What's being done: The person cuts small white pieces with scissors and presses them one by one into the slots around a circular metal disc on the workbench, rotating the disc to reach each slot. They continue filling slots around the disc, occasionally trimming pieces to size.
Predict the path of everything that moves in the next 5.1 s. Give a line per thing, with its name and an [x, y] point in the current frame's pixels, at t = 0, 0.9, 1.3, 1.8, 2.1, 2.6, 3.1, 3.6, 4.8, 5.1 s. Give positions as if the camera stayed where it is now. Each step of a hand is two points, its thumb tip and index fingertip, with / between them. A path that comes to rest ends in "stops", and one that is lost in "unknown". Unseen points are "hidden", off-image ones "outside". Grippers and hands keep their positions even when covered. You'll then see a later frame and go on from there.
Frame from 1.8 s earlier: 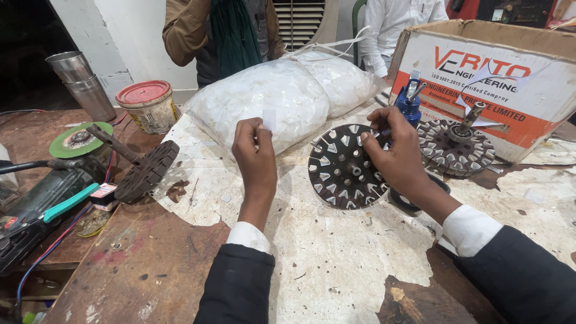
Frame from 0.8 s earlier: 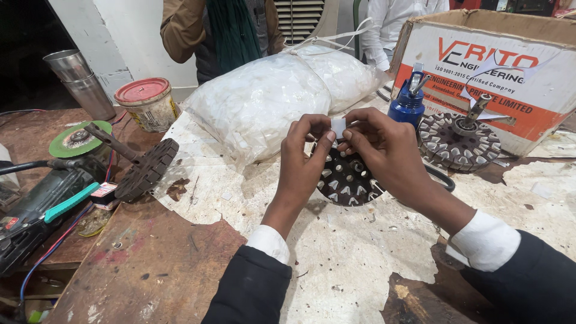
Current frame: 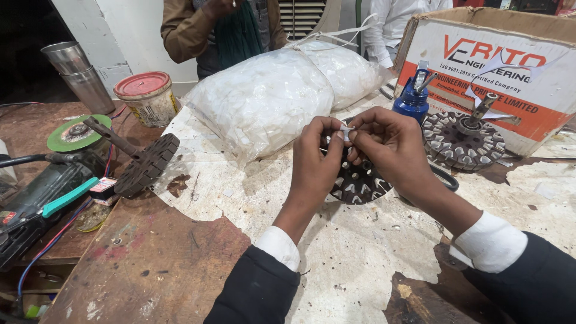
small white insulation piece: [346, 131] [342, 132] [343, 133] [349, 124] [346, 124] [342, 128] [343, 133] [345, 136] [342, 137] [365, 120]
right hand: [353, 135]/[349, 128] [352, 155]/[346, 132] [351, 155]/[347, 136] [352, 141]/[355, 122] [351, 139]/[349, 115] [351, 132]/[343, 129] [349, 136]/[347, 130] [349, 141]/[347, 134] [346, 146]/[350, 140] [370, 123]/[369, 119]

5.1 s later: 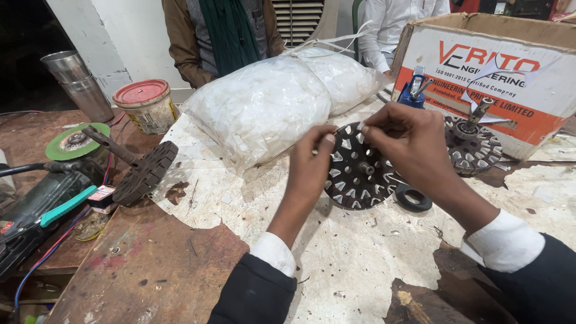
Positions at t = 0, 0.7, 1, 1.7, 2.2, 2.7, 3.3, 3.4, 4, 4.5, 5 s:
small white insulation piece: [361, 127] [354, 130] [355, 130] [360, 130] [345, 133] [347, 137] [332, 140] [333, 139] hidden hidden hidden
left hand: [332, 134]/[338, 128] [347, 152]/[349, 133] [350, 152]/[353, 131] [355, 154]/[358, 131] [340, 154]/[346, 133] [337, 147]/[344, 135] [341, 139]/[338, 142] [342, 140]/[339, 143] [313, 130]/[335, 139] [329, 134]/[337, 142] [353, 145]/[343, 148]
right hand: [366, 130]/[365, 126] [362, 136]/[360, 126] [365, 136]/[366, 128] [367, 133]/[368, 126] [352, 136]/[354, 129] [350, 151]/[348, 125] [335, 175]/[335, 132] [337, 174]/[336, 132] [337, 175]/[339, 133] [337, 175]/[340, 133] [345, 171]/[342, 130]

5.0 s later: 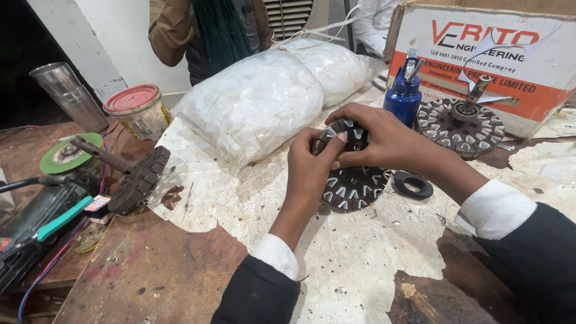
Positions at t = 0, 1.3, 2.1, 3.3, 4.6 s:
black slotted metal disc with shaft and white inserts: [353, 166] [313, 156] [307, 153] [309, 152] [311, 147]
black-handled scissors: [400, 170] [388, 164] [356, 154] [404, 134] [405, 123]
left hand: [343, 135]/[334, 140] [303, 123]/[293, 144] [302, 120]/[287, 137] [325, 125]/[321, 119] [328, 129]/[324, 129]
right hand: [336, 163]/[331, 121] [395, 187]/[401, 154] [375, 156]/[360, 147] [402, 194]/[424, 129] [403, 182]/[414, 116]

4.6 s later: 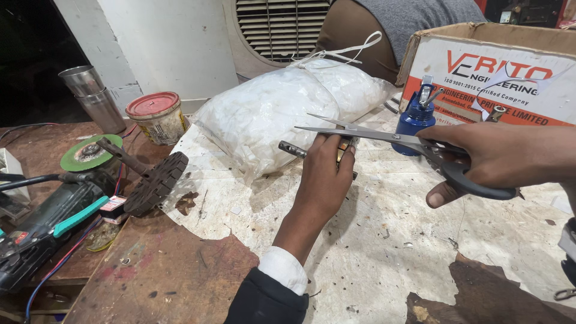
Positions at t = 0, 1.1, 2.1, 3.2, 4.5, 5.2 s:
black slotted metal disc with shaft and white inserts: [333, 164] [344, 165] [353, 179] [338, 193] [343, 181] [343, 176]
black-handled scissors: [428, 148] [439, 150] [415, 201] stops
left hand: [351, 148]/[346, 148] [365, 157]/[360, 148] [366, 141]/[363, 130] [316, 150]/[329, 142] [332, 150]/[326, 145] [248, 154]/[242, 139]
right hand: [423, 205]/[433, 142] [440, 210]/[444, 145] [363, 121]/[342, 133] [333, 149]/[321, 152] [341, 169]/[343, 136] [343, 160]/[352, 128]

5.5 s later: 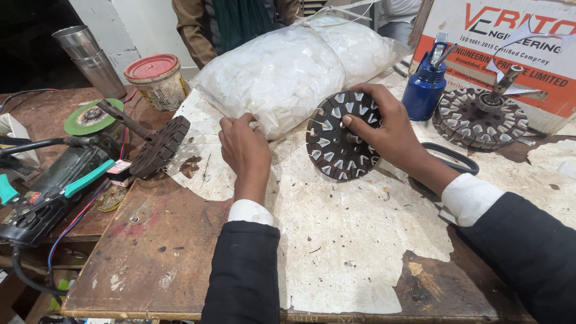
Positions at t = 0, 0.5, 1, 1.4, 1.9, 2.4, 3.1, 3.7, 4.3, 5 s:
small white insulation piece: hidden hidden [259, 106] [248, 120] [275, 109] [309, 96] [331, 98] [333, 92] [334, 98] [332, 99]
left hand: [260, 130]/[253, 119] [262, 124]/[256, 113] [268, 117]/[260, 106] [258, 109]/[253, 109] [229, 96]/[238, 108] [301, 89]/[308, 95] [312, 87]/[323, 107] [330, 96]/[330, 100] [326, 101]/[328, 96] [327, 99]/[326, 103]
right hand: [345, 120]/[354, 92] [345, 121]/[354, 93] [346, 119]/[353, 92] [346, 119]/[353, 91] [346, 118]/[355, 90] [355, 102]/[369, 77] [346, 106]/[346, 95] [342, 101]/[336, 95] [344, 104]/[339, 92] [340, 114]/[337, 85]

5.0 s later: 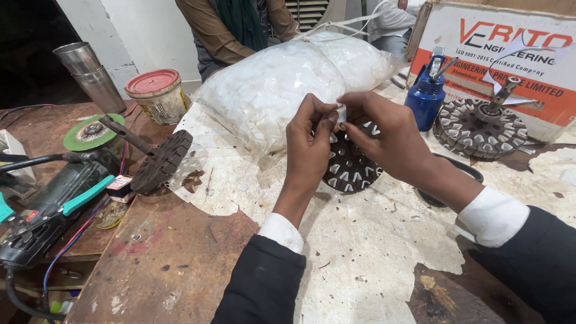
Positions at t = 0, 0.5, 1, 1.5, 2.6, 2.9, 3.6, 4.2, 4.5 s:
black slotted metal disc with shaft and white inserts: [351, 151] [351, 151] [356, 146] [361, 146] [359, 148] [359, 148] [362, 152] [363, 146] [361, 147]
small white insulation piece: [340, 112] [340, 117] [363, 103] [343, 110] [339, 114] [338, 115] hidden hidden hidden
left hand: [334, 112]/[334, 116] [331, 118]/[343, 118] [315, 111]/[333, 116] [328, 113]/[341, 123] [331, 117]/[342, 126] [330, 114]/[339, 126] [343, 119]/[334, 125] [353, 123]/[340, 121] [349, 118]/[342, 130]
right hand: [348, 127]/[345, 99] [348, 130]/[345, 114] [366, 106]/[366, 93] [353, 116]/[350, 102] [349, 123]/[345, 111] [348, 119]/[342, 109] [348, 168]/[323, 99] [429, 182]/[424, 148] [435, 194]/[410, 144]

